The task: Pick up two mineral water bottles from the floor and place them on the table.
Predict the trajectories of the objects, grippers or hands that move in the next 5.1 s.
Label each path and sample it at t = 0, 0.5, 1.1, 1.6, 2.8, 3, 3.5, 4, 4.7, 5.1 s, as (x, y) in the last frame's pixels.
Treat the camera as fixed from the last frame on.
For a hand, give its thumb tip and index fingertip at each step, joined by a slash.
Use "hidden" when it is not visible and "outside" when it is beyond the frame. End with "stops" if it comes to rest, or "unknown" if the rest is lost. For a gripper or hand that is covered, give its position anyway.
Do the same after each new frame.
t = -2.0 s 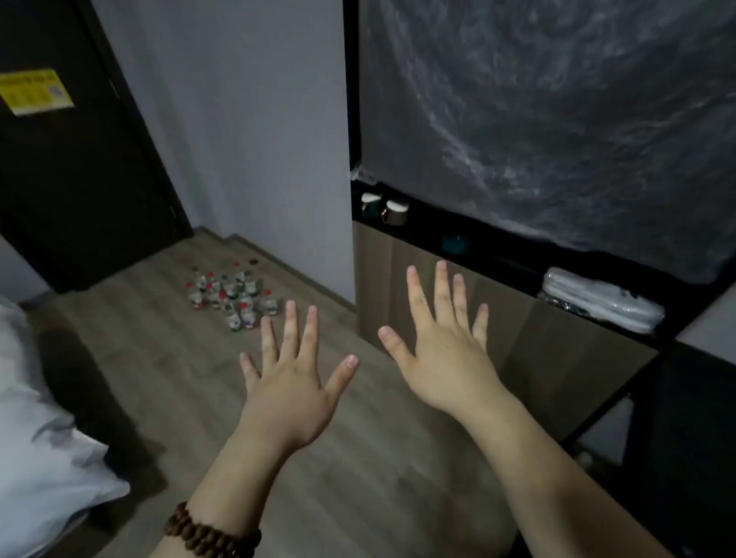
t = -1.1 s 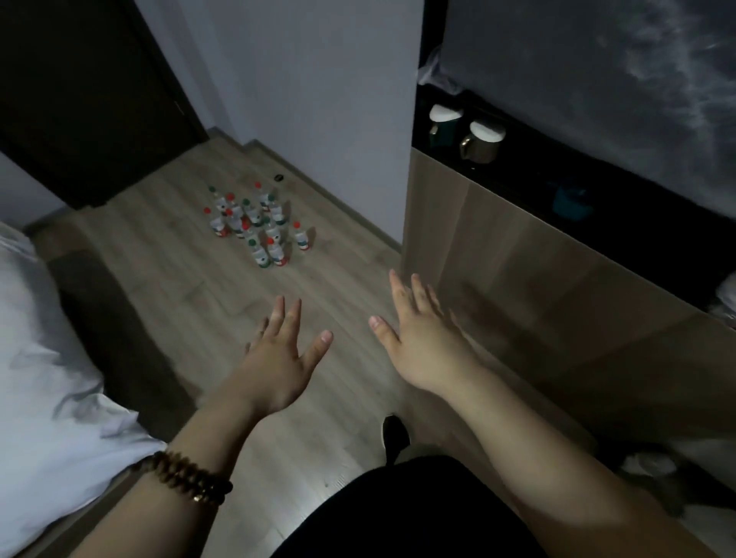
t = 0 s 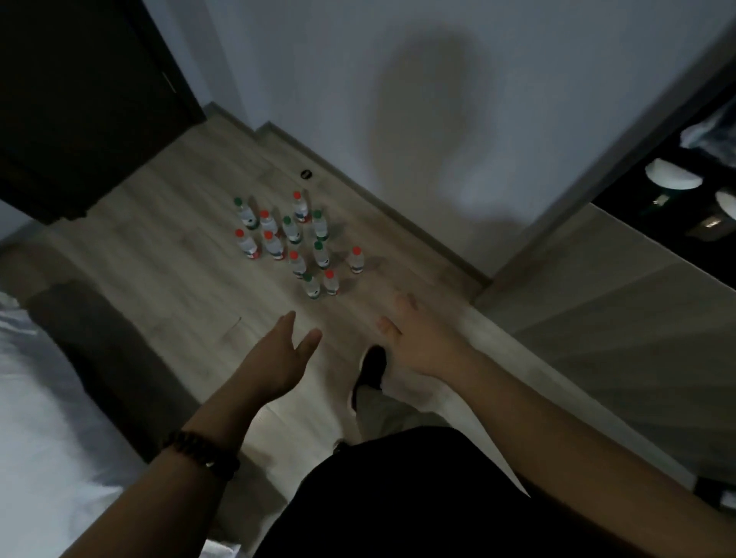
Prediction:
green-capped water bottle: (312, 285) (312, 285) (312, 285) (312, 285) (314, 284) (311, 284) (295, 313) (268, 339) (275, 278) (294, 283)
red-capped water bottle: (331, 282) (331, 282) (331, 282) (331, 282) (324, 304) (317, 302) (307, 330) (308, 358) (321, 328) (311, 386)
left hand: (319, 327)/(291, 307) (277, 243)/(261, 241) (282, 267)/(278, 266) (274, 289)/(272, 286) (317, 287)/(316, 274) (317, 280)/(311, 277) (312, 289)/(307, 292) (299, 308)/(289, 317) (309, 219)/(294, 234) (371, 250)/(344, 277)
right hand: (378, 314)/(391, 283) (332, 220)/(341, 218) (323, 271)/(339, 269) (314, 296)/(331, 292) (327, 291)/(332, 295) (323, 291)/(325, 293) (316, 294)/(315, 307) (320, 302)/(312, 320) (345, 267)/(329, 277) (370, 344)/(347, 343)

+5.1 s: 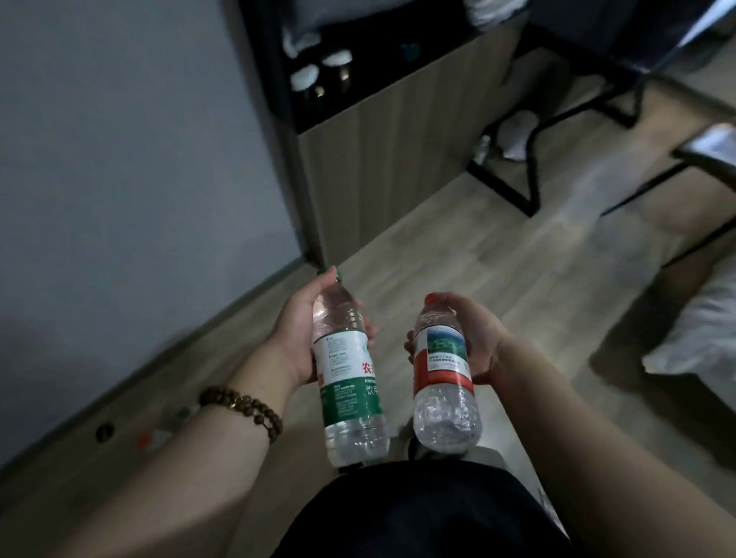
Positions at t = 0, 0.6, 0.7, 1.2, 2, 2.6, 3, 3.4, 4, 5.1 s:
green-capped water bottle: (347, 374) (560, 265) (600, 239) (727, 127) outside outside outside outside outside outside
red-capped water bottle: (443, 374) (632, 302) (672, 279) outside outside outside outside outside outside outside
left hand: (346, 274)/(359, 312) (594, 168)/(592, 209) (633, 143)/(630, 182) outside outside outside outside outside outside outside
right hand: (422, 301)/(416, 324) (669, 223)/(641, 245) (712, 194)/(683, 219) outside outside outside outside outside outside outside

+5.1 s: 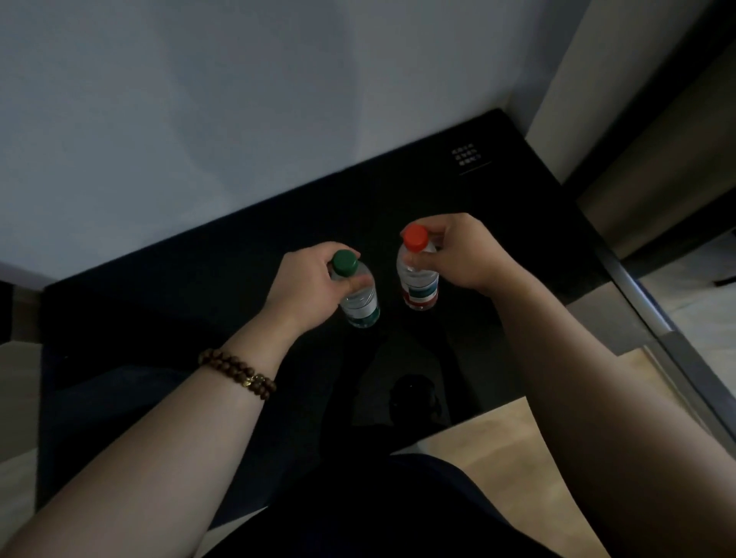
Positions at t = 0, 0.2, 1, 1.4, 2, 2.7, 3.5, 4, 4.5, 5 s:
green-capped water bottle: (357, 293) (364, 294) (374, 297) (367, 291) (367, 291) hidden hidden hidden hidden hidden
left hand: (370, 278)/(363, 253) (376, 279)/(367, 257) (384, 289)/(380, 263) (379, 296)/(358, 248) (156, 429)/(122, 389) outside outside outside outside outside
right hand: (405, 255)/(405, 245) (410, 267)/(410, 254) (407, 274)/(406, 251) (398, 274)/(396, 224) (202, 372)/(192, 295) outside outside outside outside outside

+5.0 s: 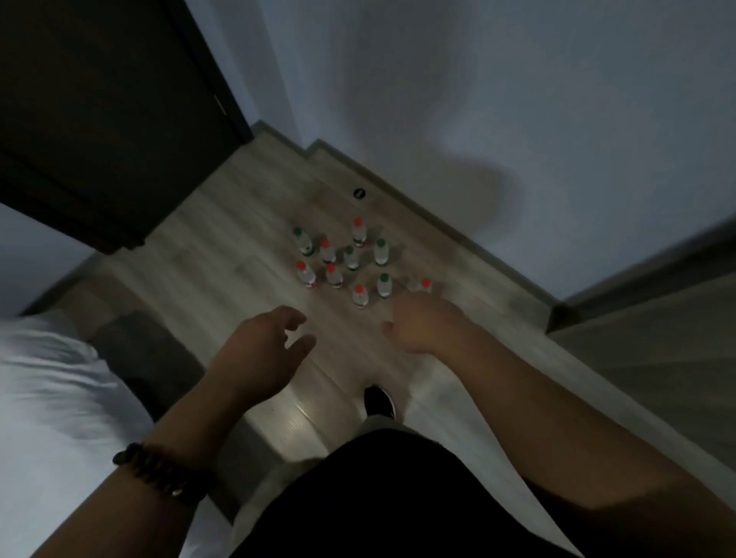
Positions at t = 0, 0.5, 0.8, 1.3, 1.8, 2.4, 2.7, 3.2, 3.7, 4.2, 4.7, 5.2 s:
red-capped water bottle: (360, 296) (360, 296) (360, 296) (360, 296) (360, 296) (360, 296) (361, 296) (352, 293) (335, 313) (325, 307) (326, 255) (432, 258)
green-capped water bottle: (384, 285) (384, 285) (384, 285) (384, 285) (384, 285) (384, 285) (385, 284) (381, 299) (359, 330) (352, 338) (356, 303) (461, 346)
left hand: (314, 336)/(306, 315) (242, 257)/(250, 246) (255, 245)/(263, 238) (299, 260)/(300, 256) (345, 287)/(344, 280) (360, 306)/(364, 284) (363, 303)/(366, 291) (361, 294)/(359, 291) (358, 298)/(351, 302) (355, 283)/(343, 290) (373, 226)/(361, 233) (520, 224)/(488, 247)
right hand: (383, 322)/(396, 314) (325, 277)/(349, 279) (319, 276)/(345, 278) (343, 290)/(359, 297) (369, 302)/(386, 305) (372, 285)/(399, 279) (373, 286)/(390, 278) (372, 299)/(386, 294) (353, 309)/(354, 319) (363, 307)/(358, 319) (396, 262)/(377, 274) (542, 303)/(490, 300)

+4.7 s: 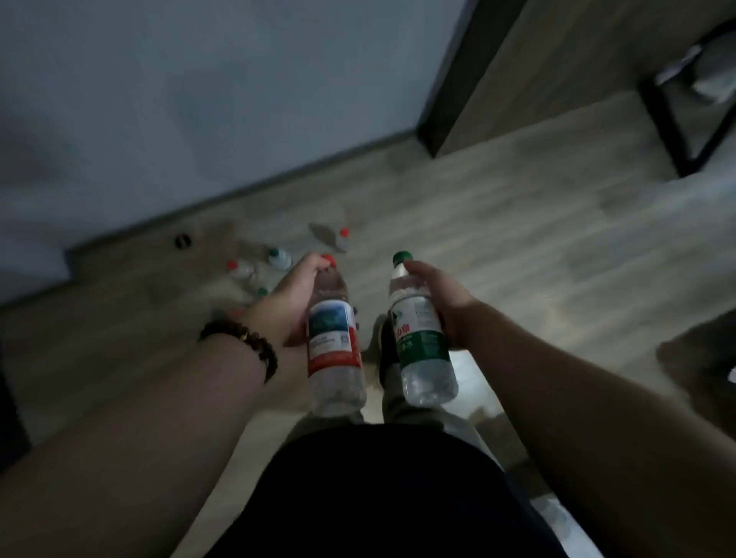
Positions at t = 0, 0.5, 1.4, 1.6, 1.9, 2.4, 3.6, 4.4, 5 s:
red-capped water bottle: (333, 339) (494, 228) outside outside outside outside outside outside outside
green-capped water bottle: (419, 334) (627, 261) outside outside outside outside outside outside outside
left hand: (337, 266)/(332, 284) (543, 105)/(522, 159) outside outside outside outside outside outside outside
right hand: (400, 265)/(393, 292) (637, 150)/(595, 199) outside outside outside outside outside outside outside

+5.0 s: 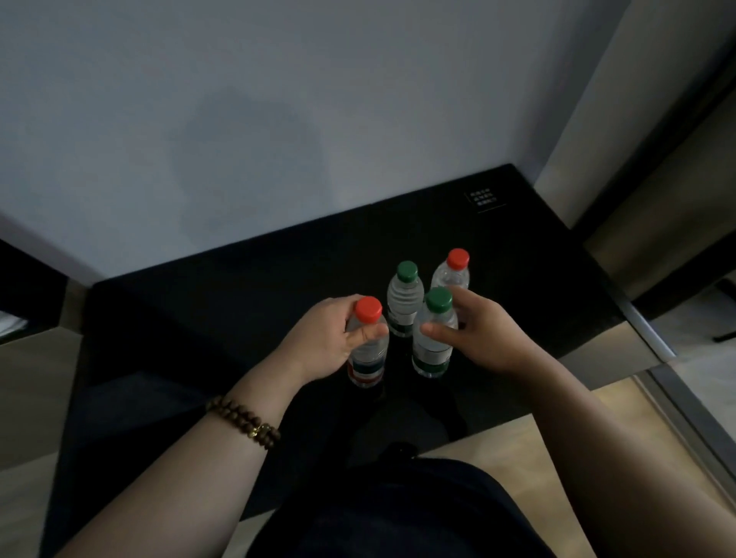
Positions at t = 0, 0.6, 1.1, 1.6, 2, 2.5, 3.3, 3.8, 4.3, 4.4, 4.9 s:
red-capped water bottle: (367, 344) (381, 340) (380, 343) (376, 344) (376, 344) (376, 344) hidden hidden hidden hidden hidden
left hand: (389, 322)/(382, 314) (397, 324)/(391, 305) (390, 331)/(385, 308) (390, 320)/(371, 284) (316, 320)/(298, 288) (80, 487)/(62, 463) outside outside outside outside outside
right hand: (421, 326)/(425, 298) (438, 325)/(440, 298) (436, 327)/(445, 295) (427, 304)/(426, 269) (337, 305)/(328, 271) (164, 436)/(173, 400) outside outside outside outside outside

